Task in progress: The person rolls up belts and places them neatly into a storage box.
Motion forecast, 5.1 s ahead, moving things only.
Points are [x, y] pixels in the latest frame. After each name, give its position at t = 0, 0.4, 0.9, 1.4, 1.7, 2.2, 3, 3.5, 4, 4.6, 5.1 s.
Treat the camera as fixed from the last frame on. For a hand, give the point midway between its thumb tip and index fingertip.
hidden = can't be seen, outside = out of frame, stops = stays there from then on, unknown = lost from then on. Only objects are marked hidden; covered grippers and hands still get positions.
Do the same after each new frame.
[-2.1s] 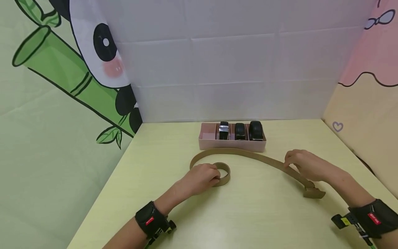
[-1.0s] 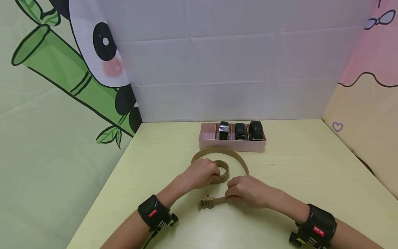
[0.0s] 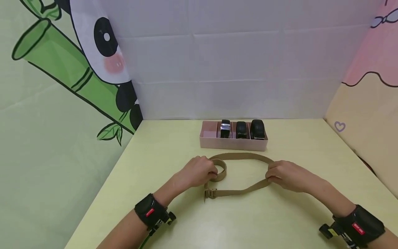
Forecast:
tan canvas belt: [224, 166] [225, 166] [226, 166] [226, 166] [227, 167] [231, 167] [232, 167] [229, 167] [228, 167] [228, 166] [222, 164]
left hand: [210, 178] [211, 177] [212, 177] [212, 177] [213, 178] [220, 180] [219, 181] [219, 180] [220, 180] [221, 182] [220, 197]
right hand: [260, 182] [235, 199] [245, 168] [246, 175] [242, 186] [226, 195] [236, 184] [226, 190] [227, 183] [224, 181] [223, 181]

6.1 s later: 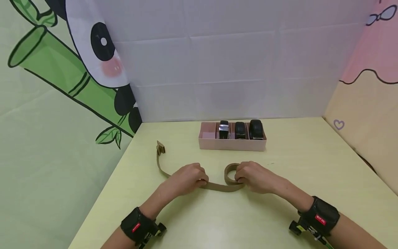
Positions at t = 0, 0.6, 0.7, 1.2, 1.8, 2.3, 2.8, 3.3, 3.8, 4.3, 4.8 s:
left hand: [201, 185] [220, 192] [217, 189] [211, 185] [196, 178] [151, 158] [176, 168] [220, 161] [205, 173] [189, 181] [185, 167]

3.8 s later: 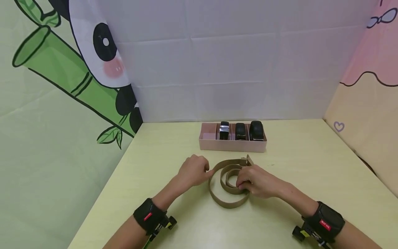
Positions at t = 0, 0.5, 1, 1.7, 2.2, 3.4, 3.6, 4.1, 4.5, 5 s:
tan canvas belt: [228, 187] [227, 186] [230, 186] [229, 171] [230, 183] [234, 172] [234, 172] [234, 172] [236, 175] [232, 176]
left hand: [205, 174] [189, 182] [185, 167] [236, 201] [213, 192] [233, 193] [234, 192] [231, 190] [229, 190] [221, 193]

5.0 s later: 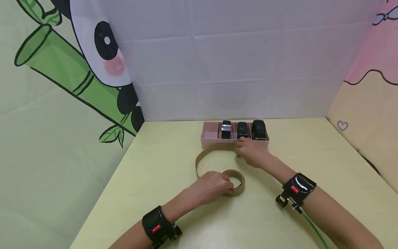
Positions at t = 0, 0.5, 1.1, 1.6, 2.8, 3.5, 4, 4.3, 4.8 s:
tan canvas belt: [234, 175] [224, 167] [226, 164] [228, 165] [232, 166] [231, 172] [230, 171] [230, 172] [229, 167]
left hand: [224, 192] [209, 181] [212, 176] [213, 175] [217, 179] [218, 180] [220, 182] stops
right hand: [233, 152] [272, 168] [235, 192] [244, 178] [242, 169] [227, 191] [230, 184] [229, 179] [226, 181]

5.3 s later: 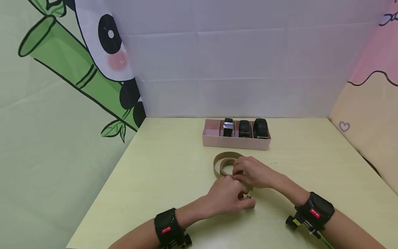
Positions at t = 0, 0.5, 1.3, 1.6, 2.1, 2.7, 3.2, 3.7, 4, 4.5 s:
tan canvas belt: [226, 165] [237, 174] [238, 175] [238, 166] [237, 174] [236, 176] [234, 177] stops
left hand: [237, 201] [209, 192] [206, 185] [232, 187] [225, 184] [221, 176] [221, 176] [222, 177] [221, 176] [190, 163]
right hand: [228, 179] [240, 176] [239, 176] [240, 177] [239, 178] [236, 179] [234, 181] [233, 184] stops

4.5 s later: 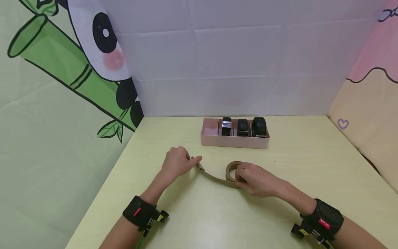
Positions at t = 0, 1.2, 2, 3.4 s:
tan canvas belt: [231, 176] [217, 180] [214, 167] [214, 129]
left hand: [188, 163] [218, 166] [212, 159] [205, 127]
right hand: [232, 184] [220, 189] [228, 154] [210, 132]

